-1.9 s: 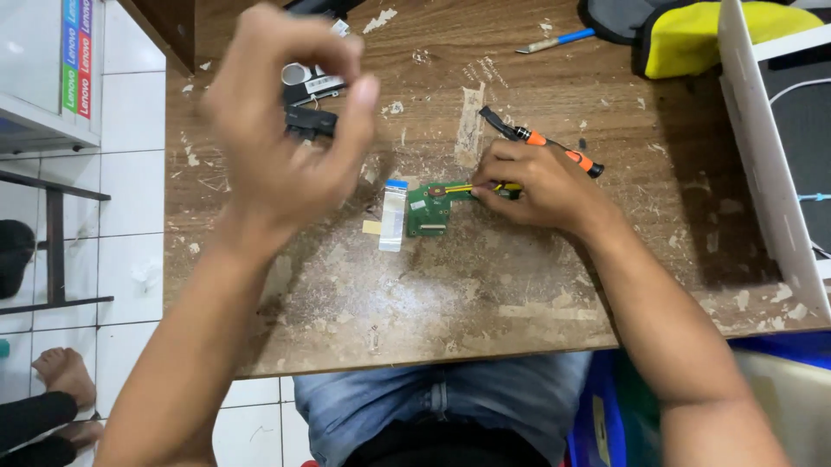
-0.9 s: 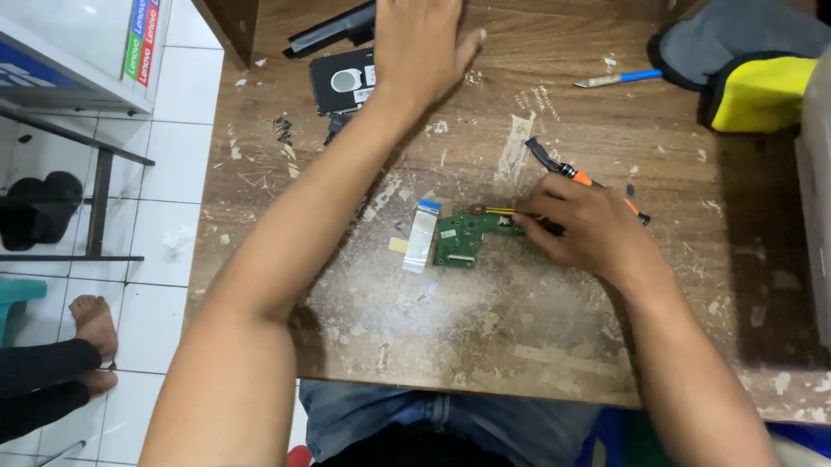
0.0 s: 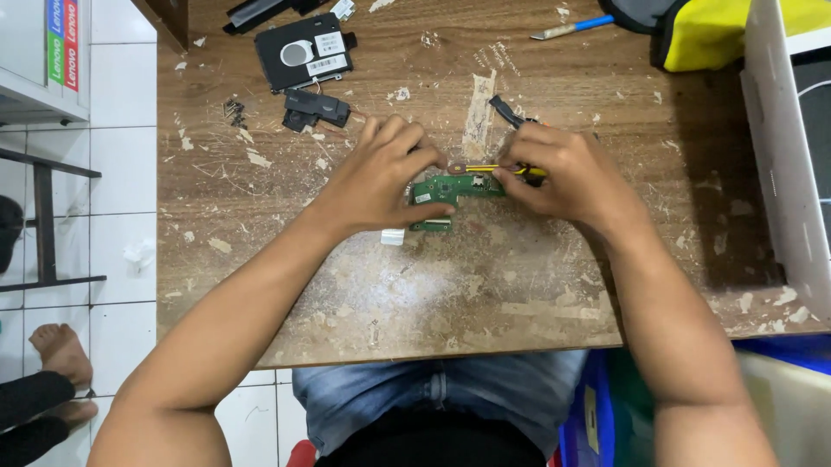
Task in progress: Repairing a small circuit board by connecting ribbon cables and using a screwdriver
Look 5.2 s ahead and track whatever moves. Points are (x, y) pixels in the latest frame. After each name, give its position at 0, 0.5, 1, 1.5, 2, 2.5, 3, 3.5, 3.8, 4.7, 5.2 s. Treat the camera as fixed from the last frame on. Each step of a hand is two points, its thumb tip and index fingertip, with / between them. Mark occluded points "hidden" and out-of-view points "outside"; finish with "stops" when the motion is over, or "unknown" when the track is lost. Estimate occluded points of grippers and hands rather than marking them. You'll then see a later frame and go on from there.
yellow toothbrush: (503, 169) (492, 181) (494, 182) (483, 187) (486, 178) (494, 163) (484, 172) (482, 179) (483, 171) (479, 182) (485, 181)
left hand: (448, 217)/(440, 173) (435, 234)/(438, 178) stops
right hand: (500, 175)/(504, 175) (488, 184)/(502, 184) (492, 189)/(498, 186) (482, 192)/(487, 191) (484, 181)/(486, 182) (493, 167)/(490, 166) (485, 175)/(482, 176) (480, 180)/(480, 183) (480, 174)/(481, 177) (477, 187)/(478, 184) (481, 185)/(482, 184)

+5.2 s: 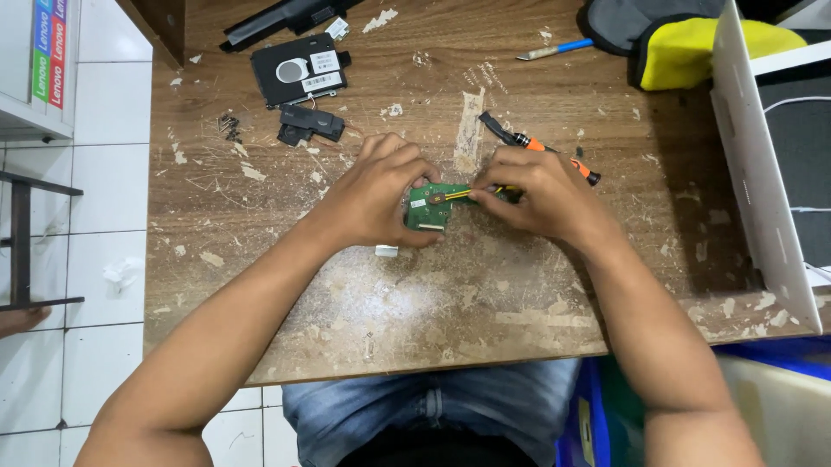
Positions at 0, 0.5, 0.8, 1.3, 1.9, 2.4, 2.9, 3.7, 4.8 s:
right hand: (474, 196)/(475, 194) (488, 192)/(504, 190) (485, 189)/(500, 191) (474, 187)/(489, 187) (467, 191)/(480, 191) stops

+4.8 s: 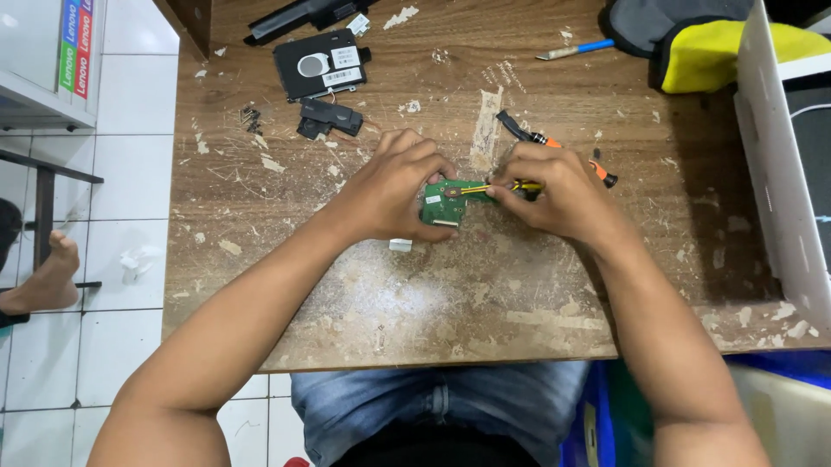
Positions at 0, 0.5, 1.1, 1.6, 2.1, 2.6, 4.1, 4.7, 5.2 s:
yellow toothbrush: (493, 188) (502, 187) (493, 184) (497, 182) (511, 179) (515, 176) (493, 185) (507, 187) (508, 189)
right hand: (496, 194)/(499, 192) (502, 191)/(508, 190) (489, 190)/(497, 186) (495, 186)/(504, 186) (511, 186)/(523, 183) (512, 182)/(523, 179) (493, 189)/(500, 191) (508, 194)/(518, 194) (507, 195)/(517, 196)

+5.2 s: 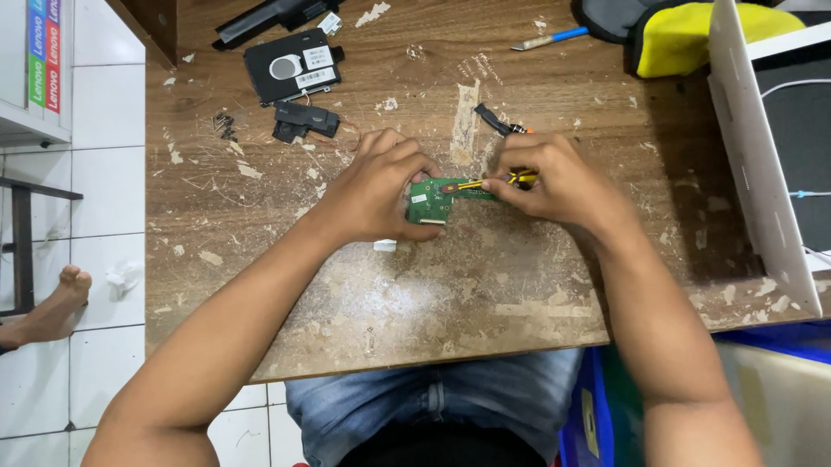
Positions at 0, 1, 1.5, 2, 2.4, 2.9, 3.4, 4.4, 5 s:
yellow toothbrush: (490, 182) (474, 192) (473, 188) (485, 187) (481, 177) (487, 174) (463, 178) (472, 185) (480, 185)
right hand: (489, 188)/(499, 189) (472, 193)/(480, 194) (473, 192)/(485, 191) (485, 192)/(496, 194) (477, 186)/(496, 181) (482, 178)/(503, 176) (458, 184)/(483, 182) (469, 190)/(491, 188) (477, 191)/(498, 188)

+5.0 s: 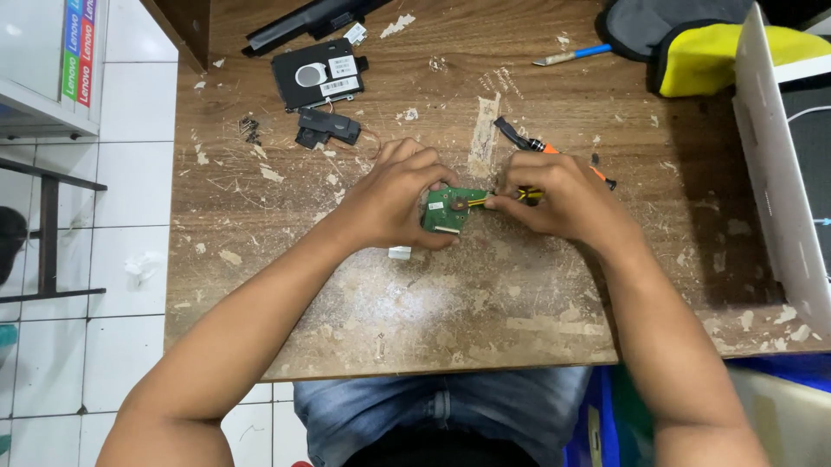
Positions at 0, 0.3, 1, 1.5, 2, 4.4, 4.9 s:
yellow toothbrush: (497, 198) (490, 195) (500, 196) (492, 188) (498, 191) (506, 226) (506, 226)
white ribbon cable with blue tip: (400, 252) (400, 252) (400, 252) (400, 252) (405, 226) hidden hidden
left hand: (442, 244)/(450, 190) (442, 244)/(450, 191) (446, 244)/(451, 191) (450, 247)/(450, 190) (418, 184)/(410, 172) (462, 206)/(464, 203) (459, 206)/(461, 205)
right hand: (493, 205)/(515, 202) (485, 202)/(505, 203) (495, 203)/(513, 203) (485, 193)/(497, 188) (500, 196)/(501, 190) unknown

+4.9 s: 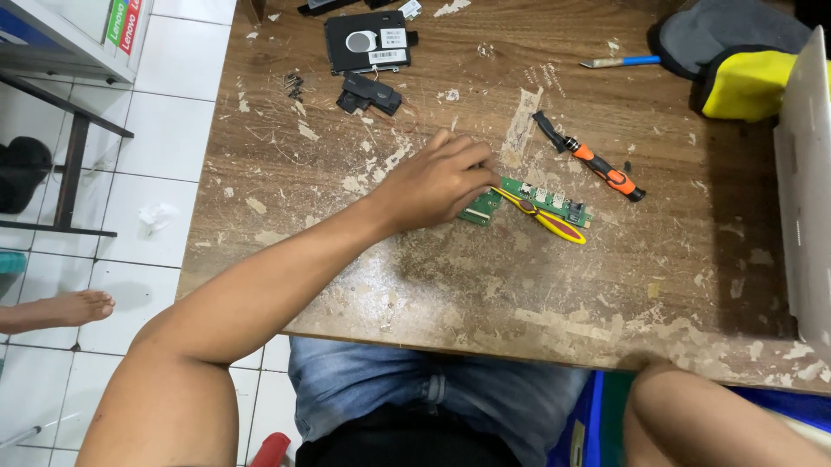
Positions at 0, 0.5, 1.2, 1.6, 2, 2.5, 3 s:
yellow toothbrush: (534, 210) (534, 210) (535, 192) (530, 191) (529, 193) (524, 205) (540, 214)
orange and black screwdriver: (602, 167) (602, 167) (602, 167) (602, 167) (602, 167) (602, 167) (622, 171)
left hand: (489, 187)/(489, 187) (488, 189)/(498, 176) (478, 235)/(507, 163) (482, 229)/(507, 166) (482, 227)/(502, 172) (485, 232)/(496, 184) (488, 233)/(499, 184)

